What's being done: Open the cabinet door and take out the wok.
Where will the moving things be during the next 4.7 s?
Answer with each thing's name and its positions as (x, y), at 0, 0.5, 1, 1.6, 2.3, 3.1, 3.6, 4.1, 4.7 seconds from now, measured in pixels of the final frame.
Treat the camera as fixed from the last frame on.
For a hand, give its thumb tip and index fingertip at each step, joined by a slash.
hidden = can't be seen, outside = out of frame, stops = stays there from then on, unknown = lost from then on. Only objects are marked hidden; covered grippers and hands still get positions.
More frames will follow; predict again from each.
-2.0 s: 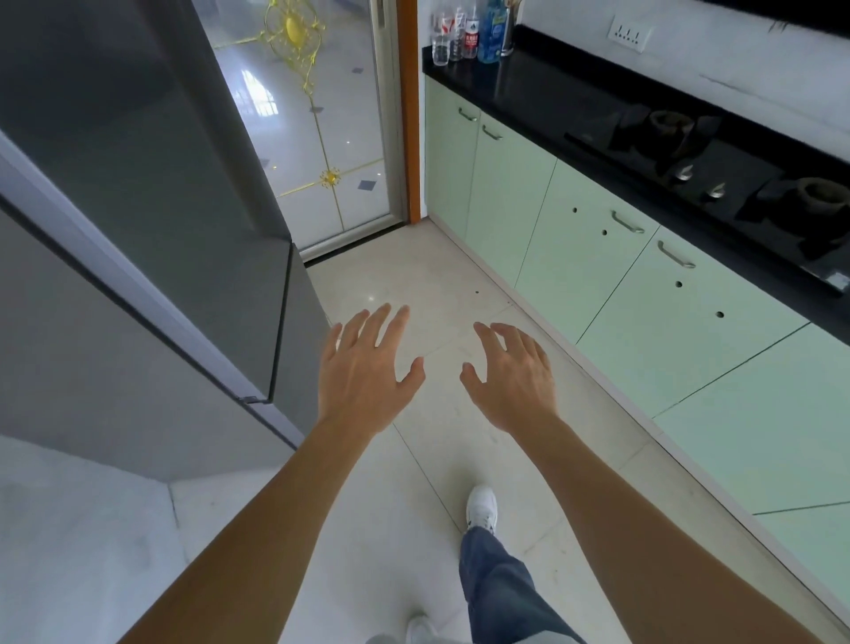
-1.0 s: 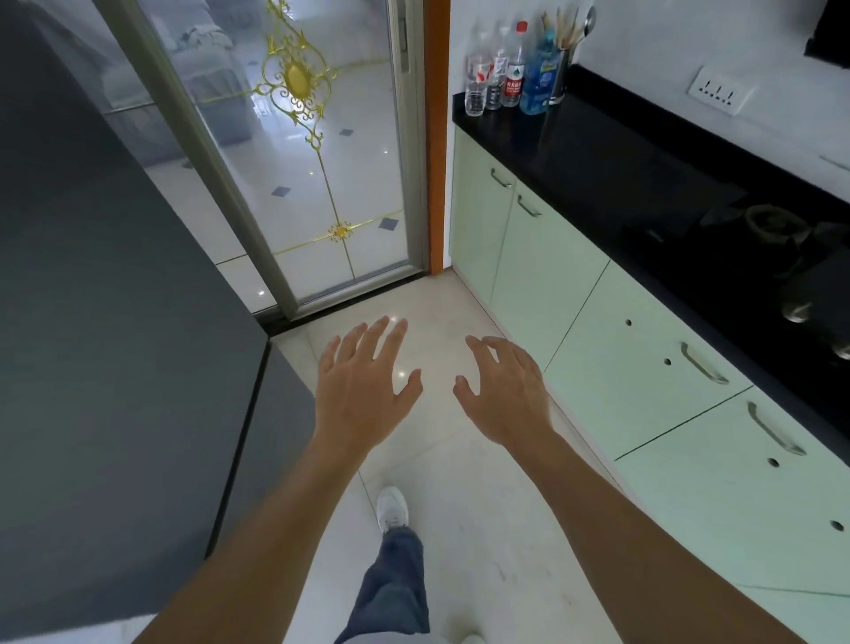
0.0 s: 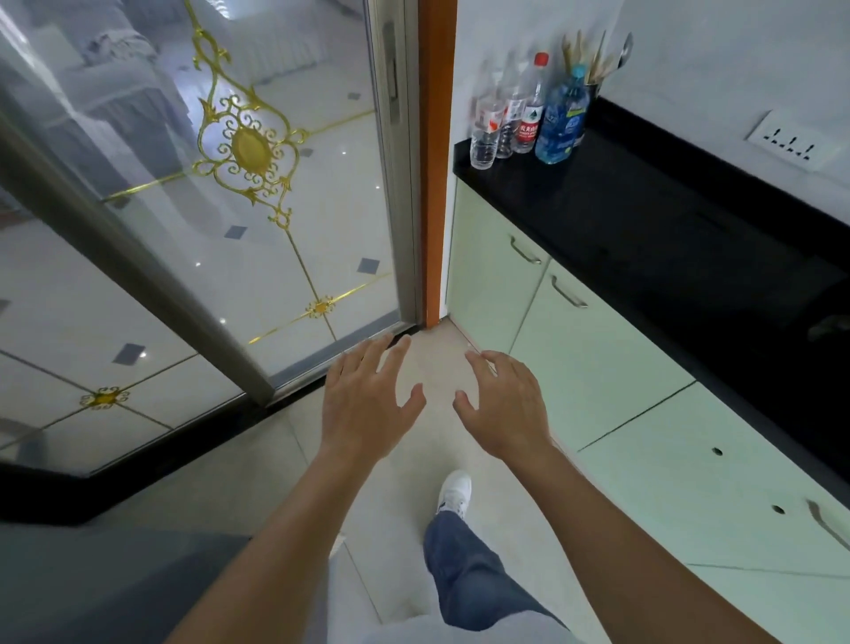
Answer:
light green cabinet door: (489, 276) (489, 276) (489, 276) (489, 276) (485, 271) (480, 272) (463, 266) (464, 263) (455, 261)
light green cabinet door: (591, 356) (591, 356) (591, 356) (591, 356) (601, 369) (590, 366) (581, 396) (584, 395) (588, 405)
left hand: (420, 386)/(400, 340) (475, 252)/(466, 224) (508, 222)/(511, 202) (485, 230)/(498, 217) (509, 272)/(528, 254) (484, 286)/(492, 274) (449, 296)/(477, 264) (452, 290)/(474, 273) (459, 276)/(472, 271)
right hand: (458, 392)/(471, 357) (494, 261)/(507, 242) (538, 255)/(559, 242) (514, 266)/(540, 259) (535, 295)/(559, 288) (512, 305)/(531, 308) (494, 348)/(524, 335) (492, 331)/(514, 336) (497, 337)/(522, 347)

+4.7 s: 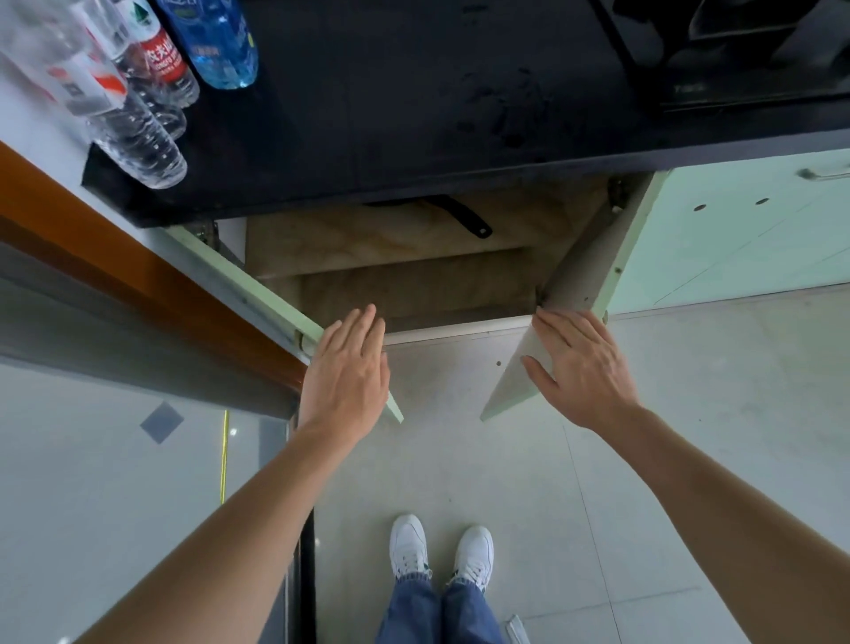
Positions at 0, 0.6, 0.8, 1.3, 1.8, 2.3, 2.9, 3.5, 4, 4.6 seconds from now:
light green cabinet door: (282, 319) (255, 346) (256, 342) (254, 352) stops
light green cabinet door: (579, 289) (604, 306) (610, 309) (625, 311) (622, 329) stops
black wok with long handle: (414, 200) (414, 200) (414, 200) (414, 200) (414, 200) (414, 200) (456, 202) (449, 213) (433, 208) (428, 205)
left hand: (382, 350)/(375, 321) (322, 432)/(288, 376) (336, 425)/(287, 371) (332, 423)/(291, 370) (336, 385)/(309, 347) (449, 250)/(430, 238) (467, 222)/(464, 224) (460, 254)/(461, 259) (451, 271)/(457, 278) (453, 276)/(454, 285)
right hand: (527, 358)/(542, 329) (603, 395)/(629, 338) (609, 401)/(637, 342) (591, 375)/(614, 321) (528, 320)/(546, 280) (477, 250)/(496, 223) (465, 234)/(466, 239) (463, 297)/(467, 292) (438, 295)/(433, 295) (437, 309)/(439, 319)

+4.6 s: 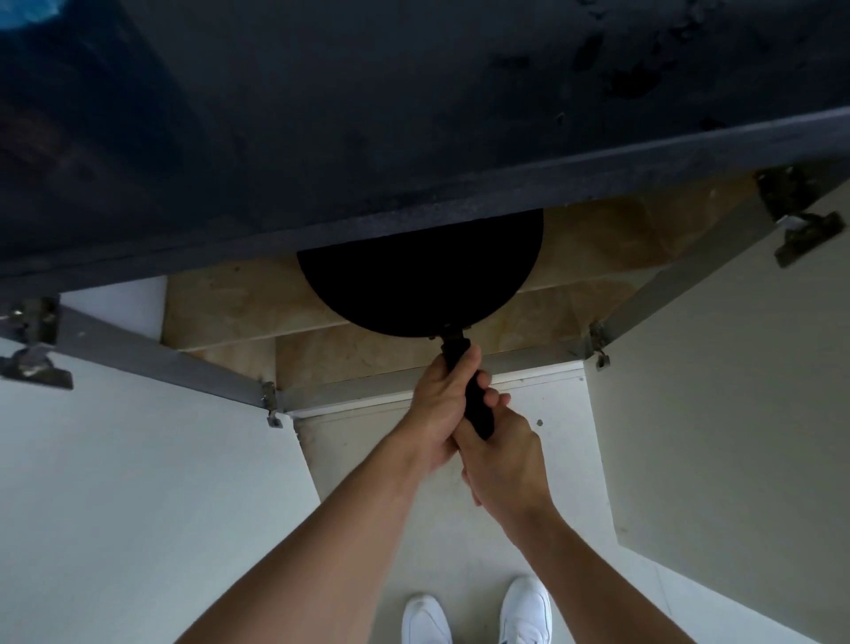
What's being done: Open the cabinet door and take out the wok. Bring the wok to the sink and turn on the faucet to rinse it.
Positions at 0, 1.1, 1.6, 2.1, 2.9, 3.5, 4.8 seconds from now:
left hand: (482, 352)/(484, 364) outside unknown
right hand: (456, 415)/(461, 433) outside unknown

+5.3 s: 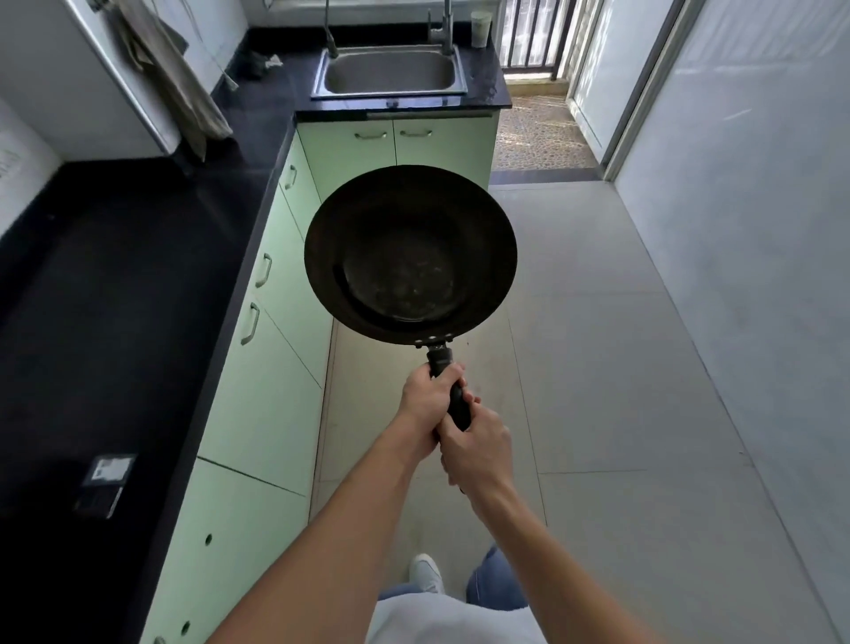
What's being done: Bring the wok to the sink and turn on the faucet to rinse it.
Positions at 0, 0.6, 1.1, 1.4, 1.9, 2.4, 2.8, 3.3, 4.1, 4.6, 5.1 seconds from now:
black wok with long handle: (410, 255) (415, 135) (414, 79) (397, 60) (377, 23) (385, 23) (386, 33) (390, 45) stops
left hand: (462, 370)/(458, 379) (455, 220)/(451, 225) (450, 154)/(447, 156) (430, 127)/(427, 128) (401, 85)/(397, 85) (406, 71)/(401, 70) (406, 74)/(402, 74) (405, 81)/(403, 85) stops
right hand: (440, 410)/(439, 430) (442, 242)/(442, 255) (438, 170)/(440, 176) (416, 135)/(417, 146) (385, 85)/(384, 91) (394, 77)/(393, 84) (395, 80)/(394, 84) (392, 83)/(390, 89) (390, 74)/(389, 88) (388, 73)/(387, 87) (393, 84)/(385, 94)

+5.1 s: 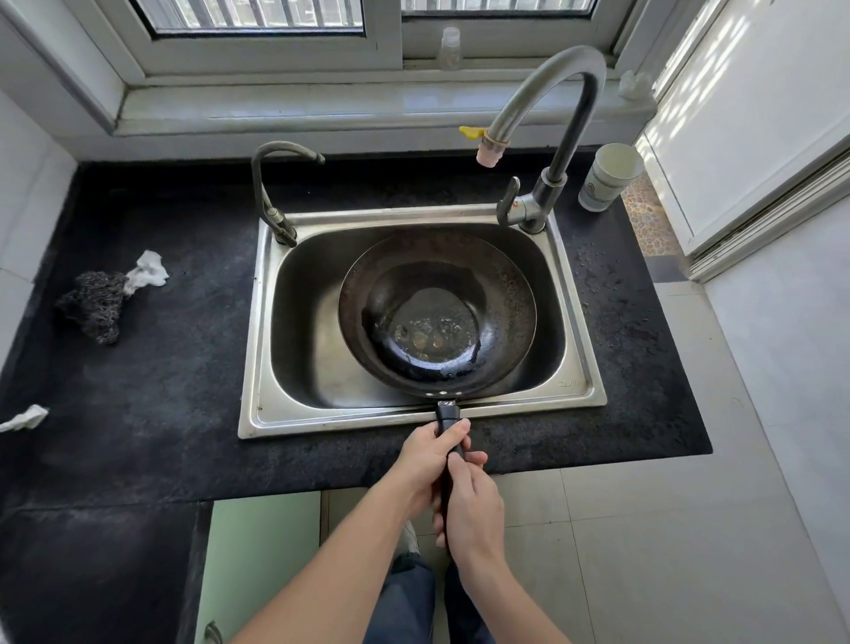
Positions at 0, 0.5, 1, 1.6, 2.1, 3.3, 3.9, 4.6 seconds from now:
right hand: (454, 457)/(435, 495) (477, 452)/(460, 494) (515, 334)/(519, 343) (522, 264)/(531, 231) (506, 228)/(524, 176) (500, 235)/(504, 185) (504, 334)/(506, 288) (471, 488)/(458, 492)

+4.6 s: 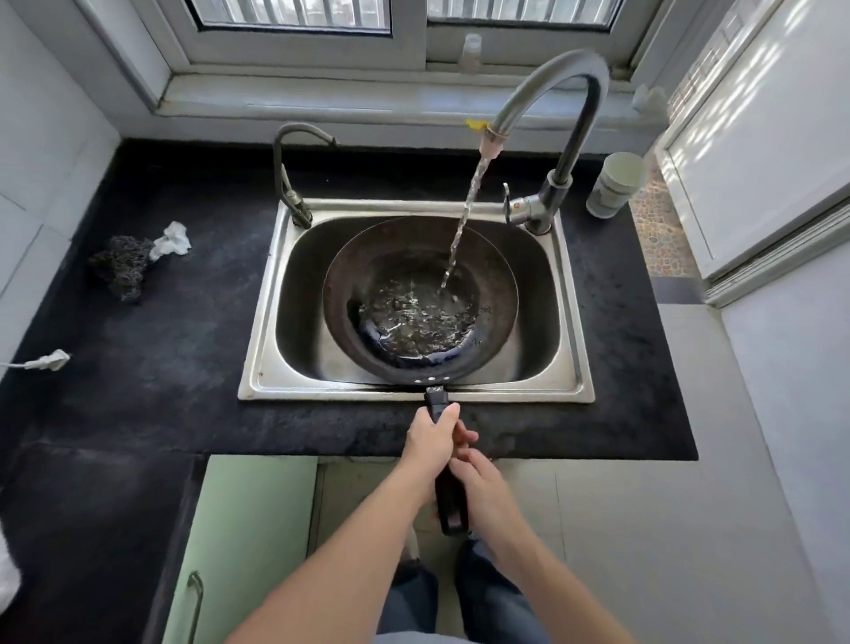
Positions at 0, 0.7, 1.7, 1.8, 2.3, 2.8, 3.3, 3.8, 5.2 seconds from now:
black wok with long handle: (421, 301) (422, 302) (420, 300) (412, 302) (446, 299) (419, 289) (427, 302) (426, 288) (441, 298)
left hand: (455, 409)/(452, 425) (465, 415)/(464, 426) (467, 417)/(461, 432) (459, 420)/(454, 435) (488, 420)/(483, 435) (467, 403)/(462, 417) (479, 421)/(473, 435) (479, 398)/(475, 413) (490, 410)/(488, 426)
right hand: (450, 465)/(437, 467) (432, 455)/(428, 452) (437, 460)/(437, 473) (429, 464)/(430, 479) (459, 461)/(458, 460) (440, 445)/(443, 455) (450, 462)/(458, 473) (454, 438)/(458, 446) (466, 451)/(470, 456)

